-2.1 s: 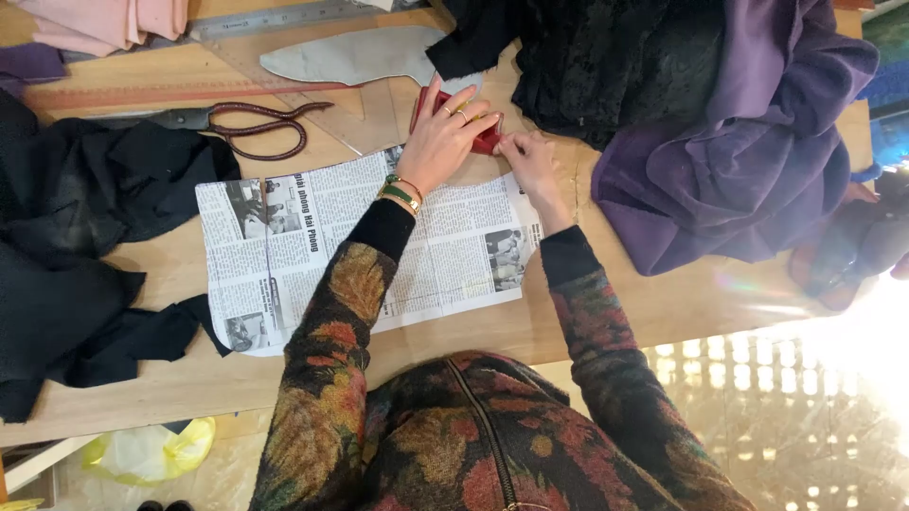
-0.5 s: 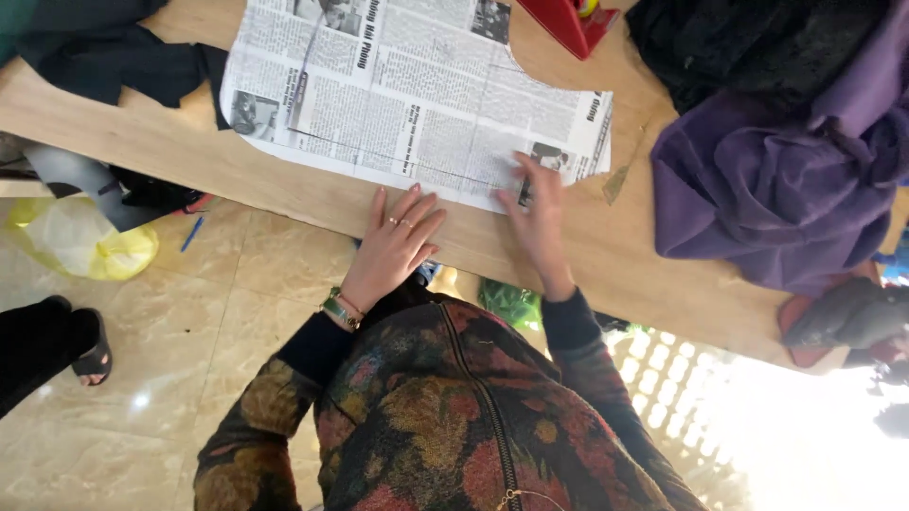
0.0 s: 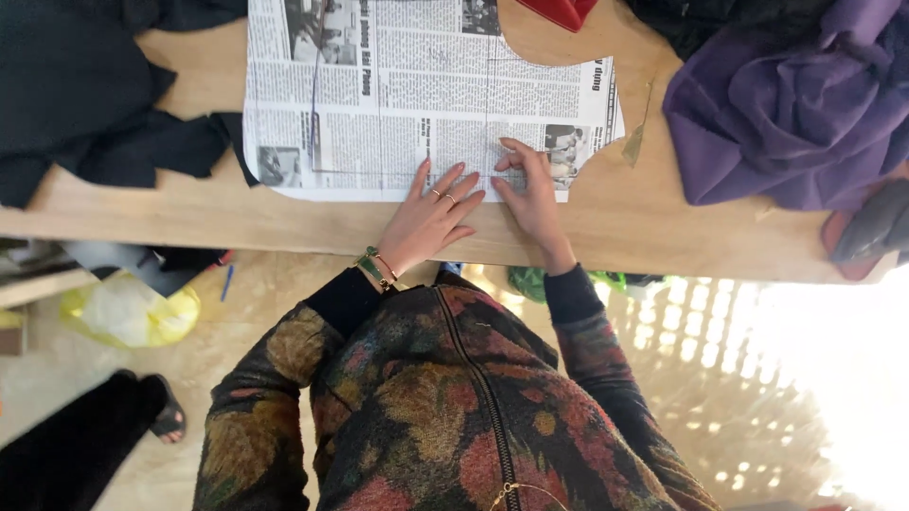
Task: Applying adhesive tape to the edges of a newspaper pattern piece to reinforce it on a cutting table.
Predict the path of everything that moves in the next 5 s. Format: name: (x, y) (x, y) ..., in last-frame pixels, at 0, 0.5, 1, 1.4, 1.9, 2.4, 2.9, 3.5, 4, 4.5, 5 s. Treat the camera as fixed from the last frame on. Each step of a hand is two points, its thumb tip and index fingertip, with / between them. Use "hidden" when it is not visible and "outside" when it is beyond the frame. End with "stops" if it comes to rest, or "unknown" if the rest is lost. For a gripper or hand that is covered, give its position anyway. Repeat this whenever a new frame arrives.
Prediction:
clear tape strip: (496, 153) (498, 148) (491, 177) (498, 170) (491, 180) (489, 182) (486, 184) (484, 185) (486, 183) (507, 184) (507, 184)
left hand: (477, 231)/(483, 192) (466, 223)/(473, 187) (466, 220)/(474, 186) (465, 220)/(473, 187) (463, 220)/(471, 188) (463, 220)/(468, 189) (464, 220)/(469, 188) (461, 218)/(470, 188) (461, 216)/(469, 188) (461, 216)/(469, 188) (531, 81)/(546, 24)
right hand: (493, 181)/(502, 140) (494, 176)/(502, 137) (485, 162)/(490, 181) (490, 148)/(487, 167) (477, 148)/(482, 178) (478, 166)/(493, 179) (475, 172)/(489, 180) (474, 174)/(495, 186) (470, 173)/(523, 166) (533, 151)/(563, 151) outside

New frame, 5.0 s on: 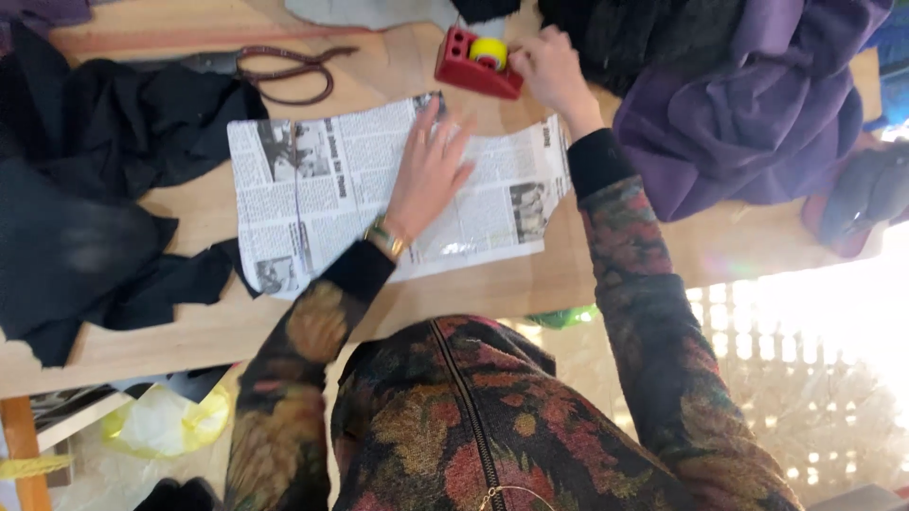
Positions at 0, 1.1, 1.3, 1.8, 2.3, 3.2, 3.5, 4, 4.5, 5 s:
red tape dispenser: (479, 67) (494, 63) (500, 63) (501, 63) (500, 65) (494, 70) stops
left hand: (476, 162)/(474, 117) (496, 82)/(495, 41) (498, 80)/(497, 41) (493, 50)/(498, 44) (490, 47)/(498, 43) (497, 73)/(494, 45) (497, 74)/(493, 44) (494, 75)/(488, 38) (490, 79)/(490, 44) (489, 80)/(488, 37)
right hand: (515, 53)/(509, 44) (515, 66)/(514, 56) (513, 72)/(515, 59) (514, 79)/(515, 61) (510, 80)/(511, 66) (515, 54)/(513, 68) (522, 48)/(519, 61) (496, 22)/(502, 38) (510, 26)/(505, 42) (522, 54)/(523, 62)

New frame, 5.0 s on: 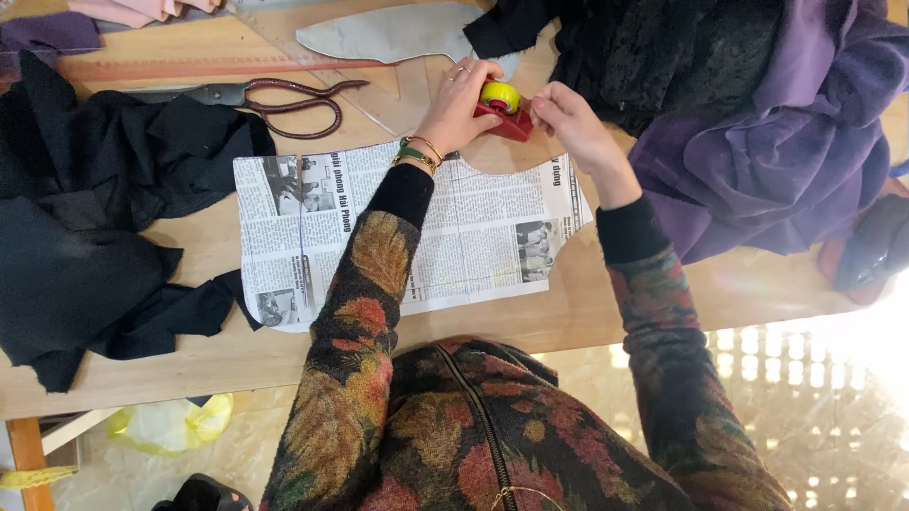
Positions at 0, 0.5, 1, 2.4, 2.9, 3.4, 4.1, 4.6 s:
red tape dispenser: (497, 114) (501, 111) (503, 114) (503, 117) (505, 116) (505, 117) (506, 127) (510, 128)
yellow tape roll: (498, 97) (518, 90) (503, 89) (507, 100) (511, 101) (509, 102) (504, 116) (506, 116)
left hand: (499, 121)/(500, 80) (510, 120)/(506, 67) (507, 103)/(490, 88) (517, 107)/(507, 98) (515, 107)/(507, 95) (507, 123)/(510, 95) (505, 132)/(513, 108) (506, 131)/(523, 106)
right hand: (534, 100)/(535, 109) (536, 73)/(538, 87) (567, 95)/(571, 108) (556, 96)/(563, 112) (560, 97)/(552, 110) (555, 106)/(554, 118) (549, 122)/(547, 137) (554, 120)/(553, 133)

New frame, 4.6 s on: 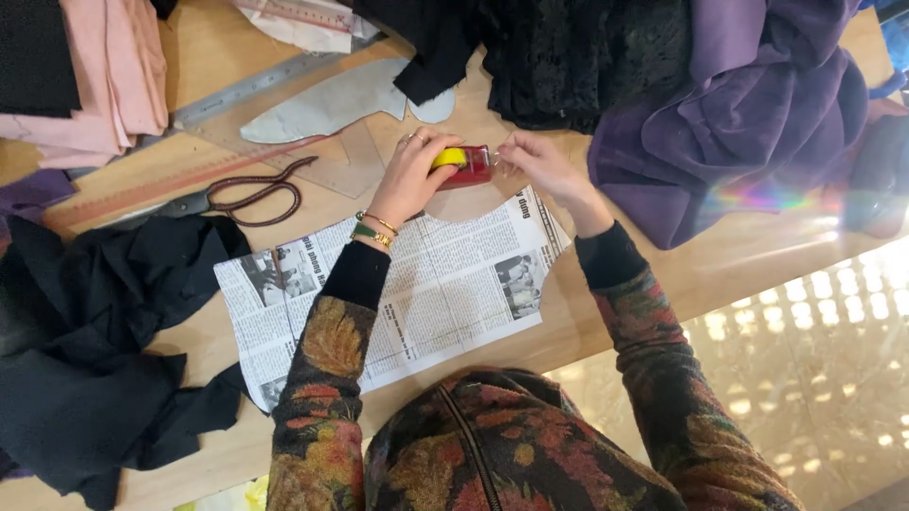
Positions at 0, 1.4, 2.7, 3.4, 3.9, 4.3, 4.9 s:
clear tape strip: hidden (491, 159) (489, 153) (504, 146) (498, 159) (508, 155) (510, 158)
right hand: (496, 149)/(499, 161) (499, 153)/(502, 164) (500, 137)/(502, 152) (511, 143)/(513, 149) (493, 161)/(501, 167) (511, 156)/(515, 160) (503, 156)/(511, 155)

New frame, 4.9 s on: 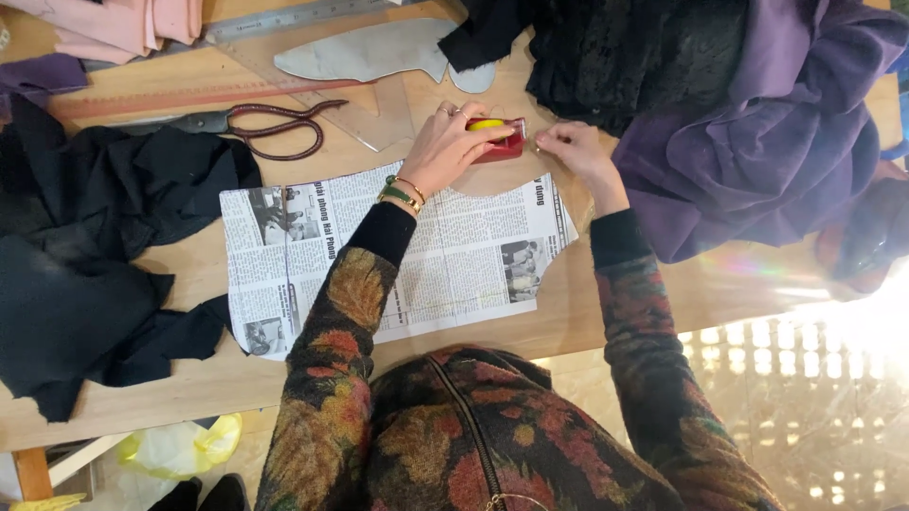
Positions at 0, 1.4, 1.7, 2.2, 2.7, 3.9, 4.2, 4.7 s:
clear tape strip: (535, 145) (441, 313) (436, 313) (395, 319) (398, 315) (401, 313) (441, 300) (441, 300)
left hand: (490, 142)/(508, 131) (425, 297)/(421, 298) (319, 317)/(317, 301) (397, 380)/(391, 342) (396, 377)/(392, 342) (394, 372)/(388, 341) (411, 324)/(406, 300) (463, 189)/(447, 128)
right hand: (530, 142)/(537, 143) (448, 303)/(459, 305) (442, 306)/(449, 307) (386, 319)/(394, 318) (388, 317)/(400, 315) (416, 304)/(435, 295) (495, 269)/(505, 257) (499, 162)/(507, 115)

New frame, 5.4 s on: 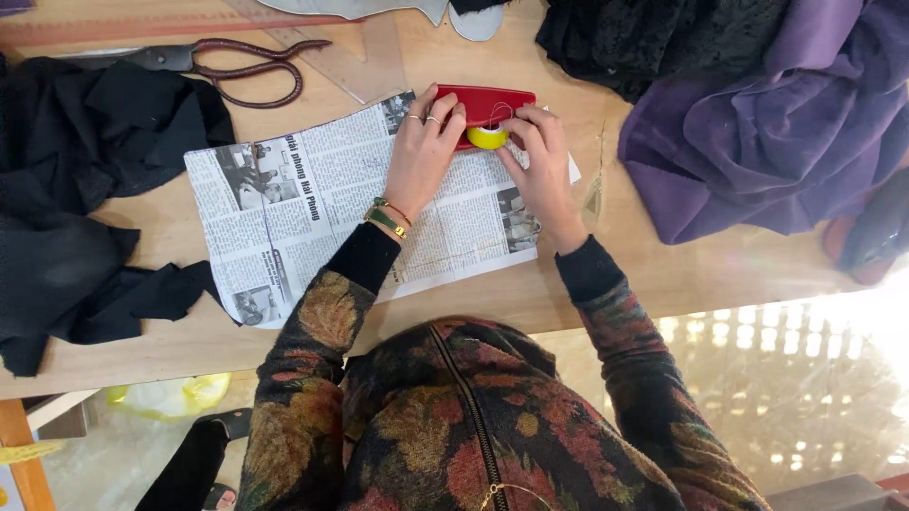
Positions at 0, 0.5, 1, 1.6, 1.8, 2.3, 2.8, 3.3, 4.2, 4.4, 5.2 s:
red tape dispenser: (480, 114) (484, 110) (487, 113) (485, 115) (482, 117) (485, 114) (456, 110) stops
yellow tape roll: (487, 136) (486, 126) (493, 100) (494, 105) (493, 107) (517, 54) (511, 106) (499, 134) stops
left hand: (453, 136)/(459, 108) (452, 134)/(464, 94) (466, 130)/(472, 84) (463, 132)/(474, 87) (462, 135)/(473, 89) (461, 128)/(474, 77) (512, 130)/(502, 84) (498, 152)/(489, 117) (476, 139)/(476, 109) (466, 140)/(470, 104) (471, 147)/(480, 105)
right hand: (498, 143)/(506, 122) (492, 133)/(497, 118) (502, 106)/(505, 94) (501, 112)/(506, 99) (488, 114)/(493, 90) (525, 64)/(528, 51) (538, 115)/(522, 87) (513, 135)/(509, 104) (510, 133)/(486, 106) (500, 146)/(496, 112) (501, 159)/(518, 118)

